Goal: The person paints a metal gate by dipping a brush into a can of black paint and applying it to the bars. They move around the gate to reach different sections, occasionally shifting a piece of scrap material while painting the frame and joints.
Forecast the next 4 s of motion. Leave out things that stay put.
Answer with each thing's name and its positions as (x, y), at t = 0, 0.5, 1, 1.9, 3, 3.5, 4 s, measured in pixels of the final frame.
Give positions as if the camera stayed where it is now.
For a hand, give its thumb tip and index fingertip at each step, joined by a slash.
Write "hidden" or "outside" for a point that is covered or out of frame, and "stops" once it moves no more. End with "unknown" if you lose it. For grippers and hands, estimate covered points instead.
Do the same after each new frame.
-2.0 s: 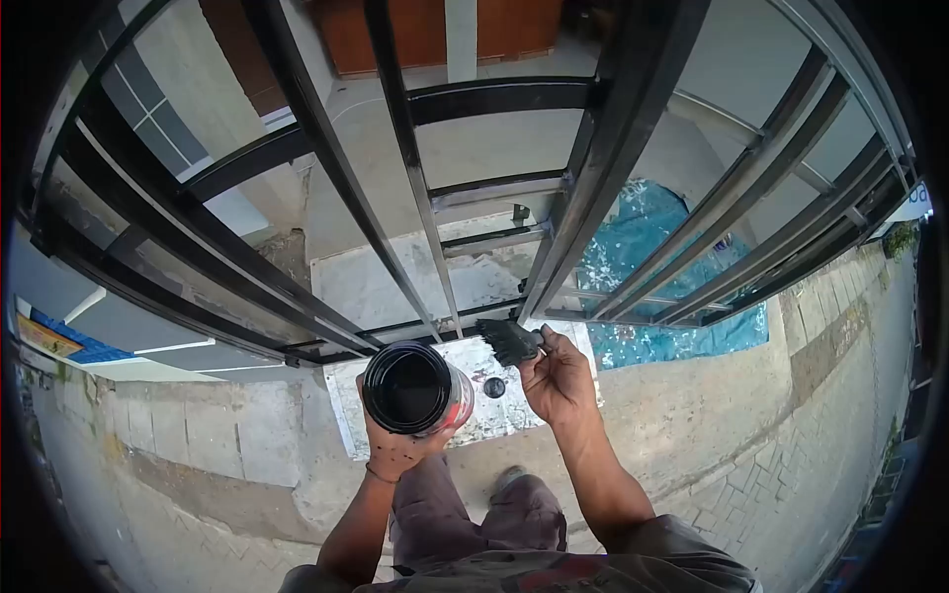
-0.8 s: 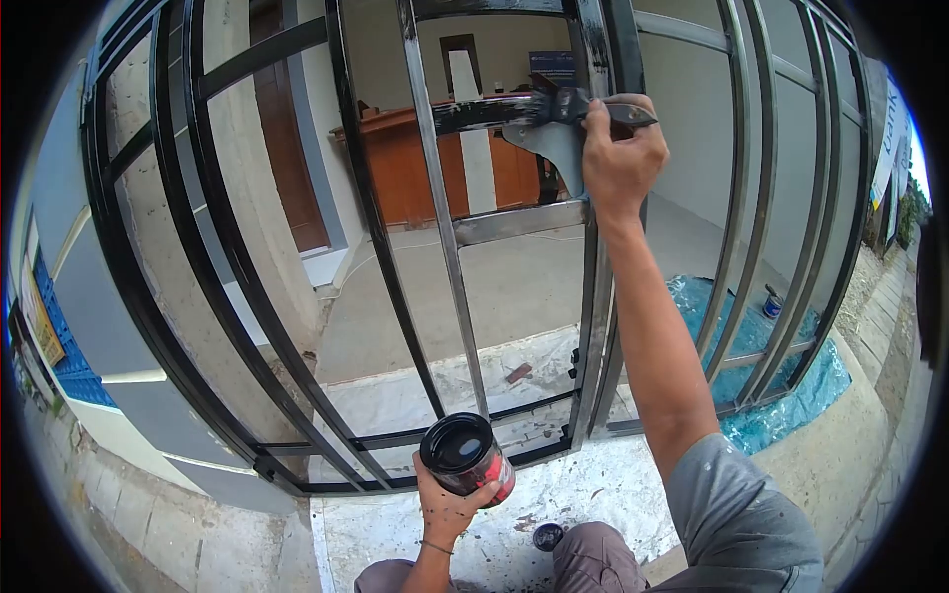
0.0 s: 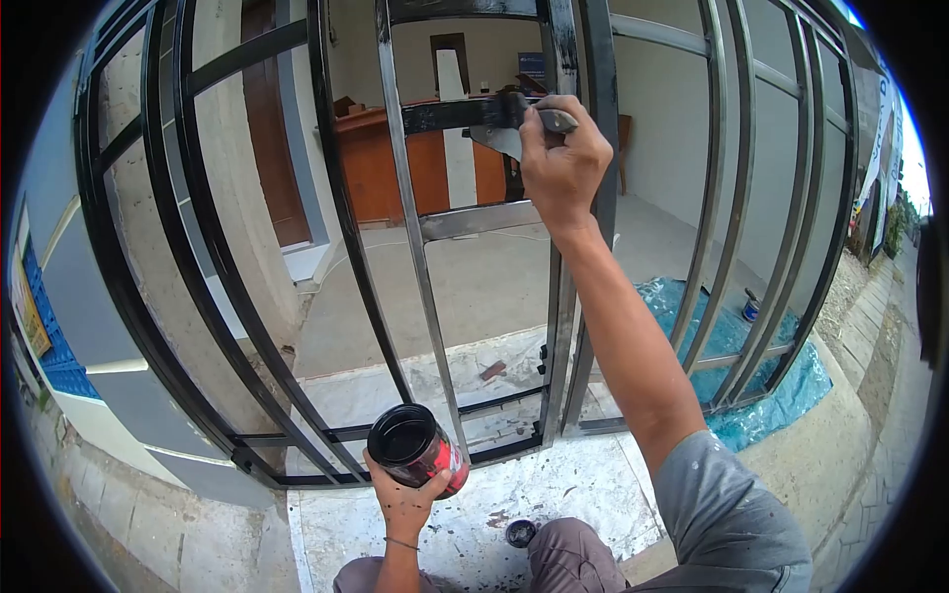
red and black paint can: (417, 451) (436, 448) (431, 450) (422, 451) (420, 450) (440, 449) (453, 450)
paintbrush: (531, 116) (529, 117) (475, 118) (383, 114) (429, 309) (435, 403) (442, 410)
right hand: (531, 112)/(537, 114) (525, 132)/(522, 124) (468, 119)/(474, 115) (396, 136)/(386, 130) (444, 324)/(439, 315) (432, 403)/(438, 391) (438, 403)/(444, 399)

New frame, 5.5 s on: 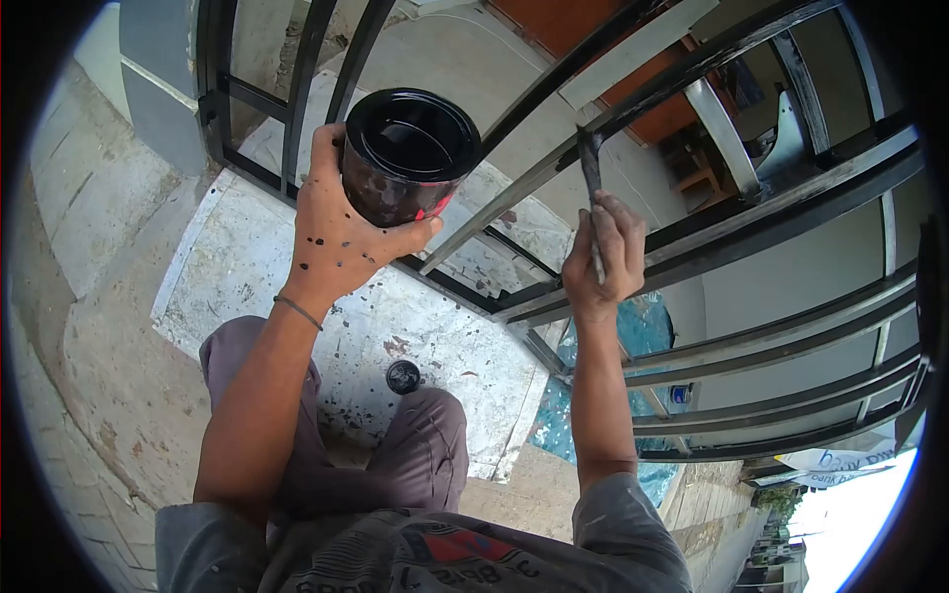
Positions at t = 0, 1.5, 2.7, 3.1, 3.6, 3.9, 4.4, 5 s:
red and black paint can: (406, 157) (397, 128) (340, 124) (334, 125) (335, 134) (348, 144) (364, 158) (366, 165)
paintbrush: (593, 193) (569, 83) hidden hidden (428, 276) (467, 261) (428, 286) (497, 284)
left hand: (434, 223)/(368, 129) (414, 190)/(352, 114) (361, 179)/(297, 106) (360, 182)/(293, 109) (363, 190)/(301, 115) (381, 200)/(322, 117) (397, 218)/(333, 130) (408, 220)/(337, 130)
right hand: (589, 215)/(595, 210) (560, 80)/(577, 67) (408, 241)/(414, 235) (392, 263)/(396, 258) (428, 286)/(428, 281) (459, 288)/(458, 278) (426, 302)/(424, 294) (521, 283)/(520, 288)

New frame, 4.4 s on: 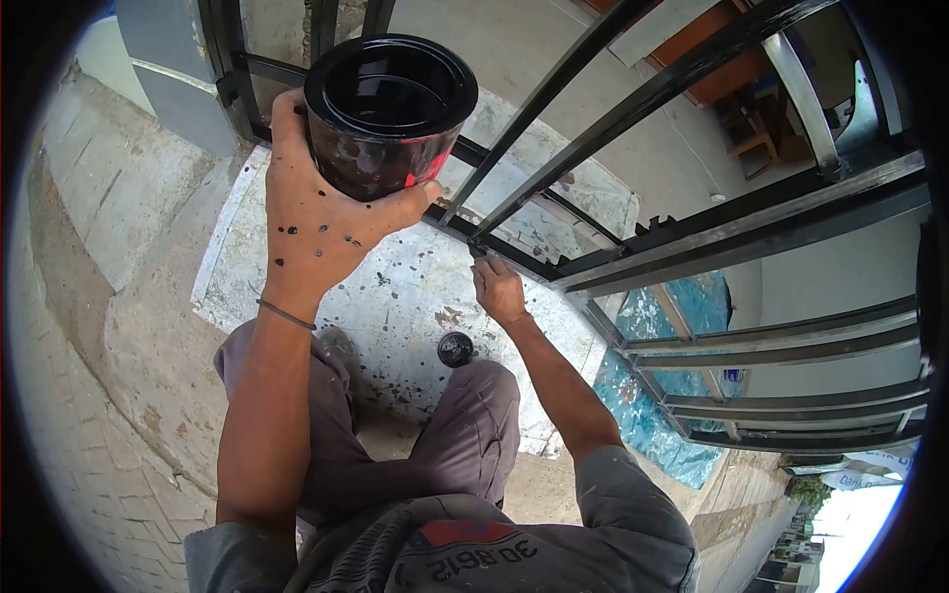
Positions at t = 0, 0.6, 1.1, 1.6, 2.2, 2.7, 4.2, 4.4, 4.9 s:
red and black paint can: (385, 119) (389, 126) (384, 123) (391, 126) (403, 126) (411, 145) (534, 241) (527, 239) (517, 212)
paintbrush: (480, 255) (556, 254) (601, 215) (588, 233) (605, 237) (601, 294) (636, 215) (620, 230) (613, 255)
left hand: (434, 188)/(344, 89) (447, 190)/(351, 88) (441, 188)/(347, 82) (445, 192)/(348, 85) (462, 205)/(367, 85) (454, 210)/(369, 91) (539, 303)/(496, 197) (539, 300)/(493, 195) (526, 275)/(469, 171)
right hand: (478, 272)/(476, 264) (582, 254)/(581, 259) (611, 206)/(608, 219) (577, 217)/(583, 233) (616, 249)/(615, 249) (598, 284)/(607, 282) (667, 186)/(663, 190) (683, 209)/(673, 212) (654, 261)/(641, 254)

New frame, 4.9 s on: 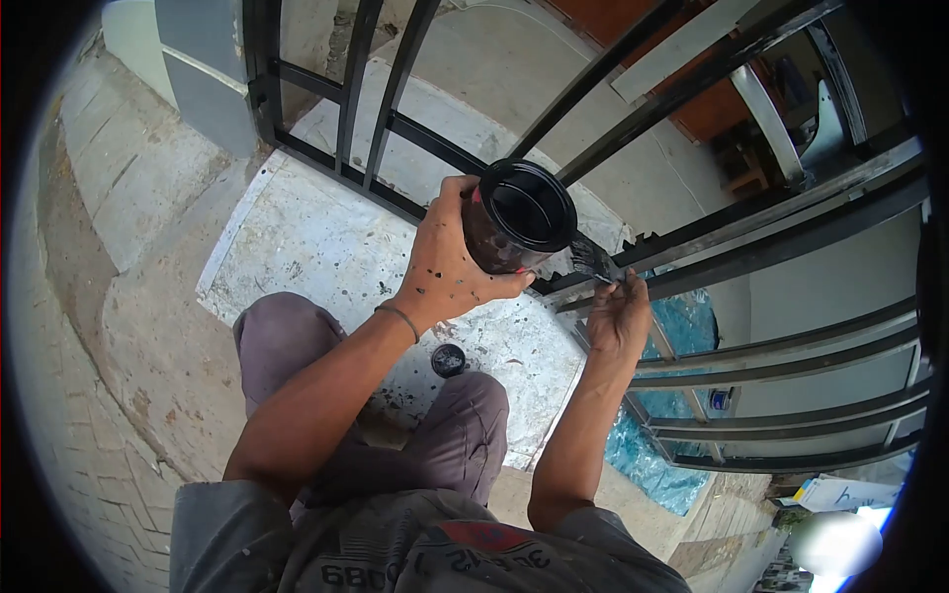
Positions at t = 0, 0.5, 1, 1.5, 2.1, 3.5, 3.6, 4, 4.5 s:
red and black paint can: (517, 218) (437, 95) (425, 93) (390, 69) (374, 75) (385, 74) (379, 74) (377, 72) (385, 76)
paintbrush: (599, 268) (582, 219) (525, 175) (501, 152) (456, 228) (443, 233) (439, 242) (457, 219) (462, 218)
left hand: (522, 272)/(480, 182) (450, 147)/(395, 80) (436, 139)/(390, 77) (410, 120)/(356, 58) (394, 111)/(346, 64) (406, 113)/(353, 59) (406, 113)/(349, 57) (405, 114)/(349, 58) (413, 117)/(355, 57)
right hand: (635, 274)/(624, 268) (617, 216)/(611, 214) (520, 162)/(535, 158) (506, 164)/(498, 153) (441, 240)/(444, 237) (437, 246)/(440, 243) (439, 253)/(442, 250) (445, 237)/(448, 234) (466, 218)/(470, 216)

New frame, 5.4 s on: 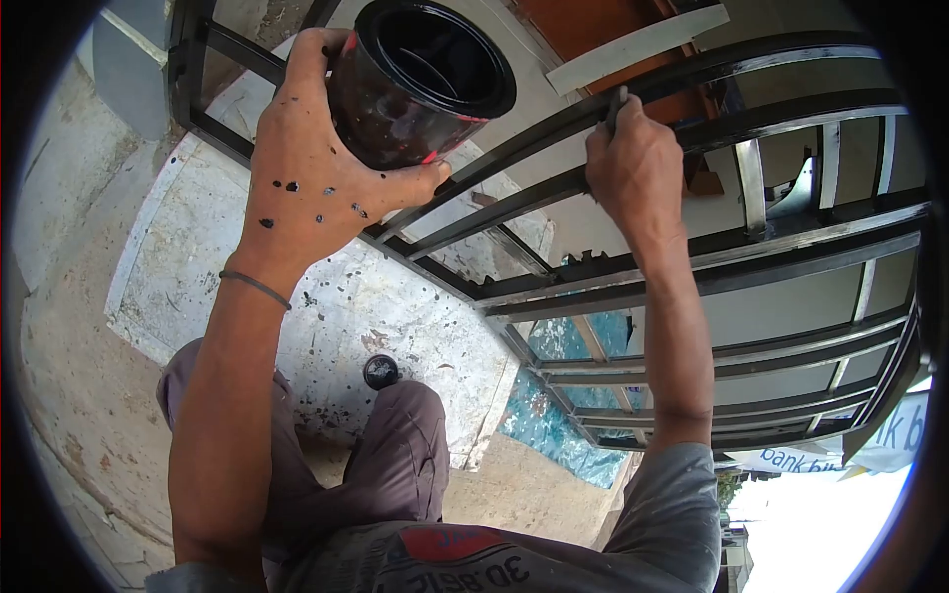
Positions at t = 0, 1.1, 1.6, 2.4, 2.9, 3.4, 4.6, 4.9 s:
red and black paint can: (418, 85) (400, 102) (359, 135) (358, 149) (361, 151) (360, 154) (354, 125) (329, 148)
paintbrush: (614, 119) (614, 234) (419, 282) (418, 256) (431, 251) (407, 268) (398, 261) (418, 257)
left hand: (432, 167)/(363, 44) (435, 182)/(367, 60) (389, 179)/(325, 80) (388, 181)/(334, 96) (398, 187)/(329, 93) (402, 193)/(326, 85) (410, 193)/(322, 62) (390, 183)/(314, 85)
right hand: (605, 132)/(616, 123) (589, 256)/(595, 241) (407, 302)/(409, 291) (428, 275)/(429, 273) (417, 280)/(424, 267) (399, 299)/(400, 285) (389, 285)/(391, 277) (416, 267)/(417, 259)

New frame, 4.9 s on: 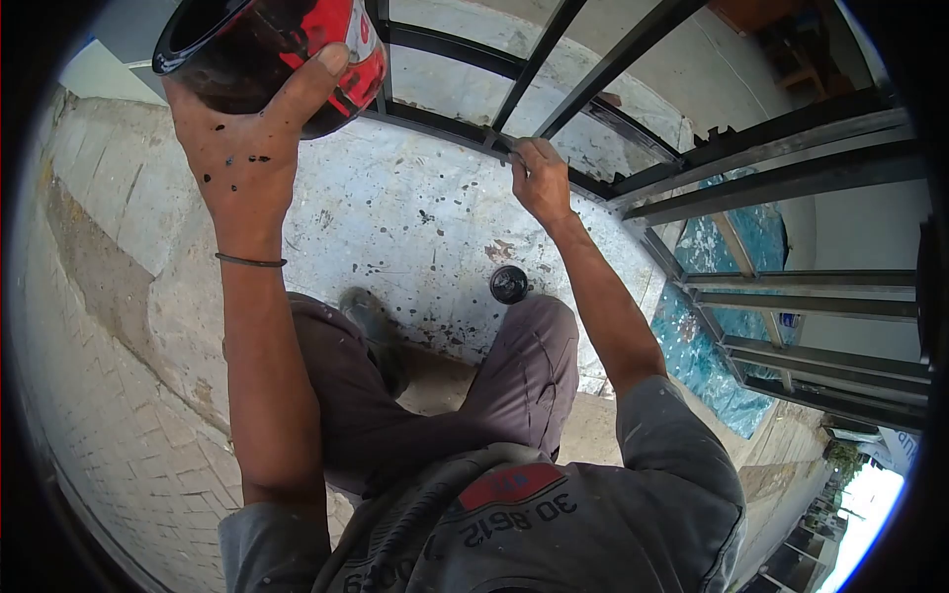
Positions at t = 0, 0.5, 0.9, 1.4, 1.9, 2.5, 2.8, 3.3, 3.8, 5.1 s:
red and black paint can: (274, 53) (305, 50) (402, 26) (378, 29) (397, 55) (603, 204) (606, 207) (611, 209) (600, 197) (525, 141)
paintbrush: (515, 151) (595, 259) (519, 295) (469, 290) (600, 278) (853, 211) (795, 186) (724, 182) (719, 201) (582, 227)
small round black cup: (509, 285) (509, 285) (510, 284) (450, 172) (432, 156) (401, 130) (401, 130) (401, 130) (401, 130) hidden
left hand: (336, 53)/(252, 21) (373, 60)/(282, 8) (480, 71)/outside (465, 90)/outside (479, 133)/(338, 18) (606, 279)/(559, 140) (610, 278)/(572, 150) (607, 279)/(571, 149) (609, 268)/(563, 146) (557, 183)/(495, 91)
right hand: (515, 162)/(514, 154) (610, 251)/(606, 253) (553, 260)/(546, 261) (490, 245)/(482, 248) (634, 254)/(611, 263) (871, 206)/(871, 167) (793, 176)/(821, 153) (711, 175)/(752, 155) (766, 183)/(766, 180) (591, 244)/(588, 243)

